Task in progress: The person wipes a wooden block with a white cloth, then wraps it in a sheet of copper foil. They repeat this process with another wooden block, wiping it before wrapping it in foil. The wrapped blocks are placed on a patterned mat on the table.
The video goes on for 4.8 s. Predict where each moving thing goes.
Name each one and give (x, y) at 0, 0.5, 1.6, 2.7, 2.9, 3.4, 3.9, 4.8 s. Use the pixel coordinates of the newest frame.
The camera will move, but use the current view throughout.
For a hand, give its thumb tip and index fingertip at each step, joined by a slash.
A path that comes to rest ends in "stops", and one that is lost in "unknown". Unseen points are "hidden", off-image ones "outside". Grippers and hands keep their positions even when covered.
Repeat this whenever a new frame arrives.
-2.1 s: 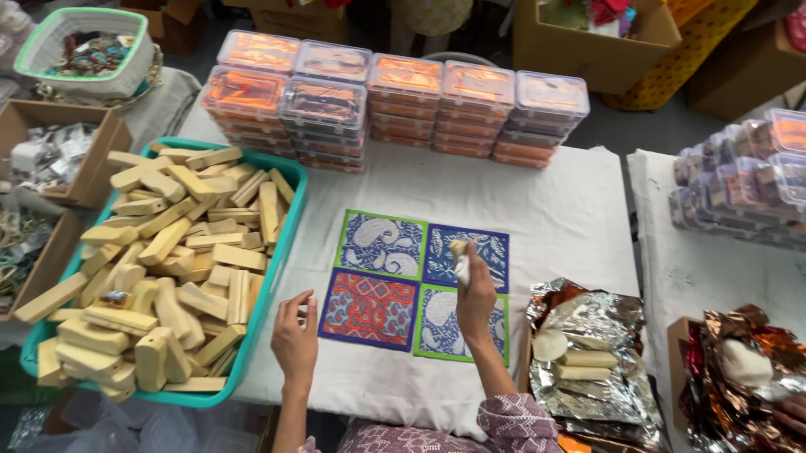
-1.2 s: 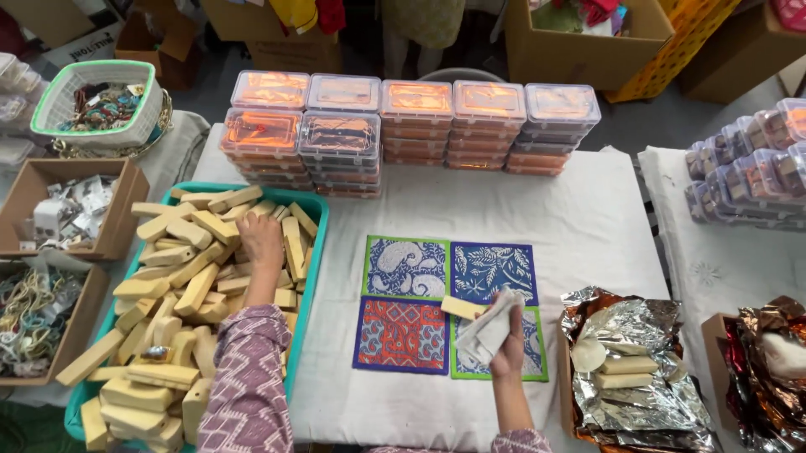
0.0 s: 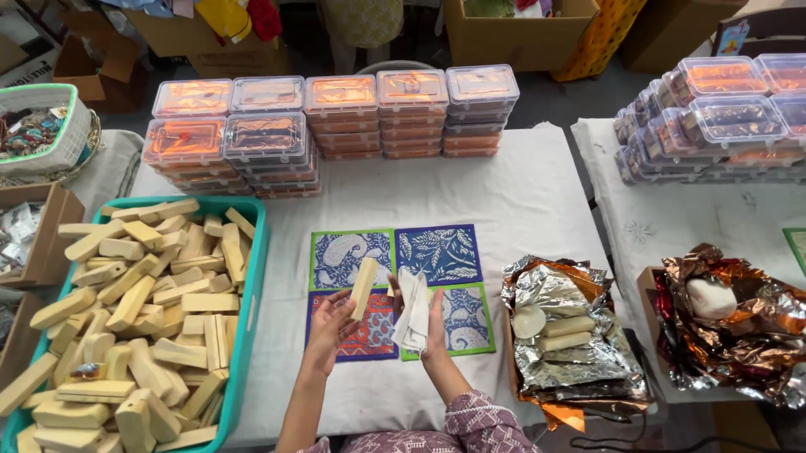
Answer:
white cloth: (412, 311) (427, 313) (428, 305) (414, 273) (430, 295) (435, 290) (416, 302) (438, 291)
pale wooden block: (390, 287) (405, 295) (397, 294) hidden hidden hidden hidden (406, 290)
pale grooved wooden block: (363, 288) (360, 299) (385, 315) (426, 271) (435, 289) (432, 312) (418, 288) (439, 317)
left hand: (349, 303)/(347, 294) (355, 317)/(345, 305) (394, 329)/(393, 304) (418, 289)/(413, 271) (445, 307)/(422, 280) (434, 302)/(422, 276) (425, 318)/(405, 278) (438, 335)/(423, 290)
right hand: (444, 284)/(398, 273) (440, 283)/(411, 274) (454, 275)/(422, 262) (438, 282)/(415, 279) (444, 285)/(422, 280) (452, 278)/(425, 275) (427, 286)/(417, 277) (452, 282)/(441, 279)

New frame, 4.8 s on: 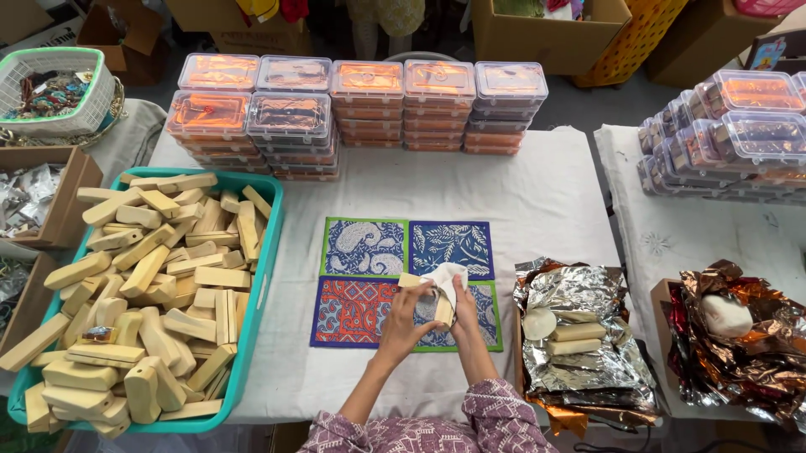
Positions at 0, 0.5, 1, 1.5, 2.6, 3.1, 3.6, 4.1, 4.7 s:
white cloth: (443, 284) (424, 307) (428, 306) (428, 314) (446, 295) (450, 286) (430, 295) (435, 291) (453, 293)
pale grooved wooden block: (443, 310) (425, 276) (425, 276) (416, 295) (446, 305) (451, 301) (435, 283) (418, 282) (442, 291)
left hand: (441, 327)/(430, 281) (397, 295)/(360, 261) (335, 258)/(355, 245) (408, 277)/(408, 261) (260, 240)/(302, 204) (239, 251)/(282, 205) (438, 319)/(410, 262) (425, 298)/(409, 261) (383, 267)/(387, 255)
right hand: (458, 276)/(448, 272) (434, 283)/(425, 281) (440, 279)/(427, 279) (430, 287)/(419, 290) (458, 279)/(449, 272) (466, 274)/(454, 269) (444, 279)/(436, 272) (437, 280)/(428, 282) (463, 276)/(455, 278)

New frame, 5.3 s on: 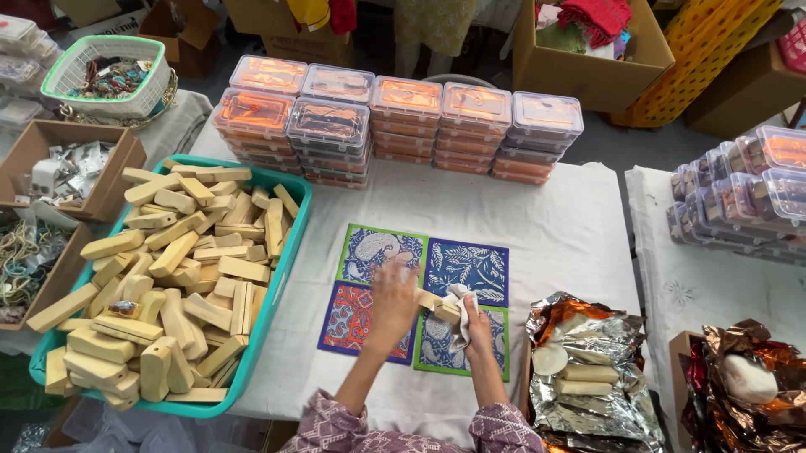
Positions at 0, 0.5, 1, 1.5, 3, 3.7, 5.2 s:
white cloth: (461, 315) (460, 304) (442, 308) (459, 321) (460, 309) (440, 316) (442, 324)
pale wooden block: (428, 299) (423, 298) (420, 304) (434, 301) (450, 329) (430, 301) (431, 300)
pale grooved wooden block: (448, 313) (461, 326) (430, 302) (438, 329) (399, 284) stops
left hand: (440, 297)/(432, 269) (461, 341)/(457, 302) (439, 324)/(420, 283) (430, 336)/(423, 323) (453, 343)/(449, 322) (437, 332)/(428, 283) (435, 317)/(411, 280)
right hand: (469, 297)/(460, 298) (475, 297)/(463, 296) (444, 305)/(437, 305) (471, 306)/(464, 305) (481, 302)/(467, 297) (442, 309)/(436, 308) (448, 307)/(440, 307)

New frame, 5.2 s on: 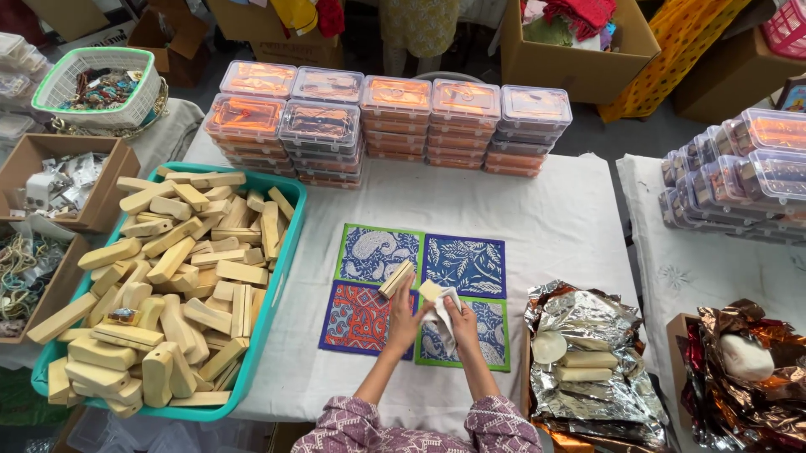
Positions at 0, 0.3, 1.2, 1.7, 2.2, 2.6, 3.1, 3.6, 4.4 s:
white cloth: (442, 315) (453, 313) (511, 253) (537, 237) (520, 254) (460, 254) (457, 257) (440, 284) (443, 292)
pale wooden block: (431, 292) (439, 309) (489, 248) (513, 230) (495, 253) (438, 261) (452, 281) (436, 295) (441, 310)
left hand: (436, 307)/(410, 272) (430, 308)/(427, 295) unknown
right hand: (448, 298)/(440, 298) (460, 298)/(452, 300) (521, 241)/(512, 245) (546, 222)/(538, 224) (529, 243)/(518, 245) (465, 240)/(458, 240) (472, 242)/(463, 244) (444, 277)/(441, 273) (454, 287)/(448, 285)

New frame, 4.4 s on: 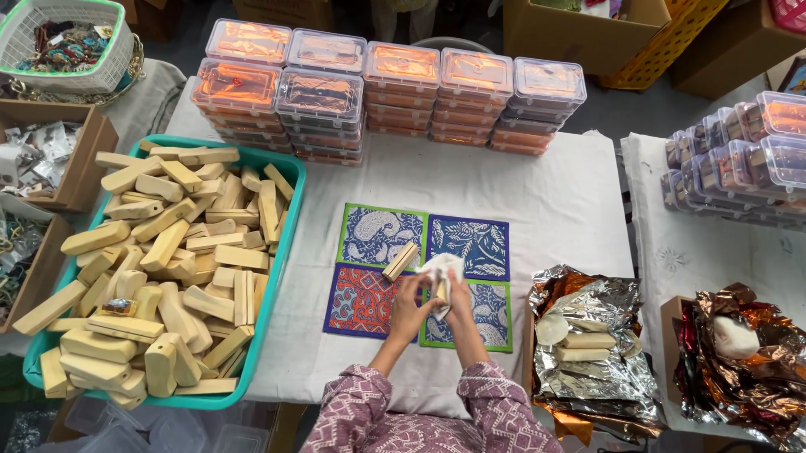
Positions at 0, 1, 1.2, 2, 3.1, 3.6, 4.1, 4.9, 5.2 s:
white cloth: (442, 274) (443, 270) (437, 267) (436, 282) (476, 279) (484, 275) (446, 276) (323, 242) (320, 263)
pale wooden block: (442, 294) (430, 258) (431, 260) (439, 270) (434, 272) (434, 272) (434, 272) (434, 272) (427, 266)
pale grooved wooden block: (401, 260) (415, 259) (432, 290) (420, 270) (414, 291) stops
left hand: (443, 303)/(433, 274) (415, 280)/(404, 266) (437, 299)/(431, 281) (426, 289)/(399, 255) unknown
right hand: (453, 270)/(447, 268) (457, 267)/(450, 260) (451, 261)/(454, 252) (435, 279)/(432, 273) (497, 272)/(493, 267) (501, 272)/(497, 265) (467, 273)/(458, 267) (431, 282)/(443, 257) (435, 282)/(434, 260)

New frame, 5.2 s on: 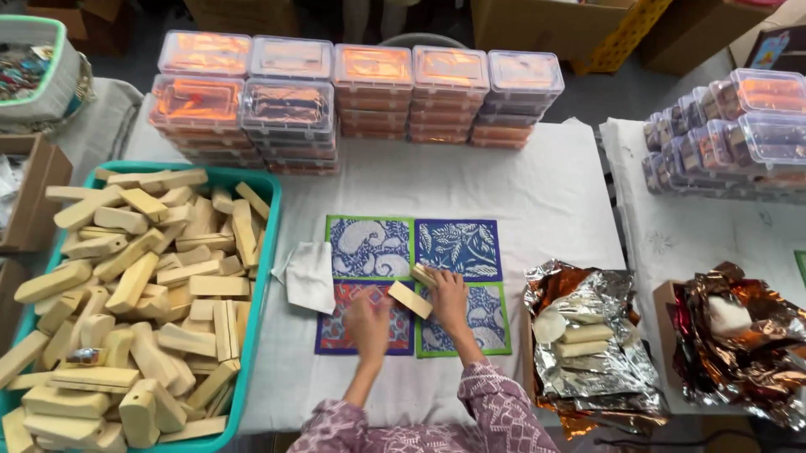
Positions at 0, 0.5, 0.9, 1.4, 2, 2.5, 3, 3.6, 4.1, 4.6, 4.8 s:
pale wooden block: (424, 276) (432, 280) (420, 286) (415, 295) (434, 290) (421, 287) (425, 291) (423, 289) (420, 292) stops
pale grooved wooden block: (409, 299) (412, 300) (410, 304) (409, 289) (427, 292) (419, 292) (424, 294) (422, 295) (419, 296) stops
left hand: (385, 300)/(366, 288) (422, 305)/(397, 272) (388, 295)/(380, 286) (382, 303)/(386, 297) (432, 308)/(418, 287) (407, 300)/(413, 279) (405, 301)/(403, 281) stops
right hand: (432, 288)/(429, 266) (440, 295)/(439, 274) (418, 295)/(427, 273) (407, 298)/(417, 278) (430, 287)/(441, 264) (433, 295)/(433, 275) (439, 299)/(435, 278) (436, 302)/(433, 281) stops

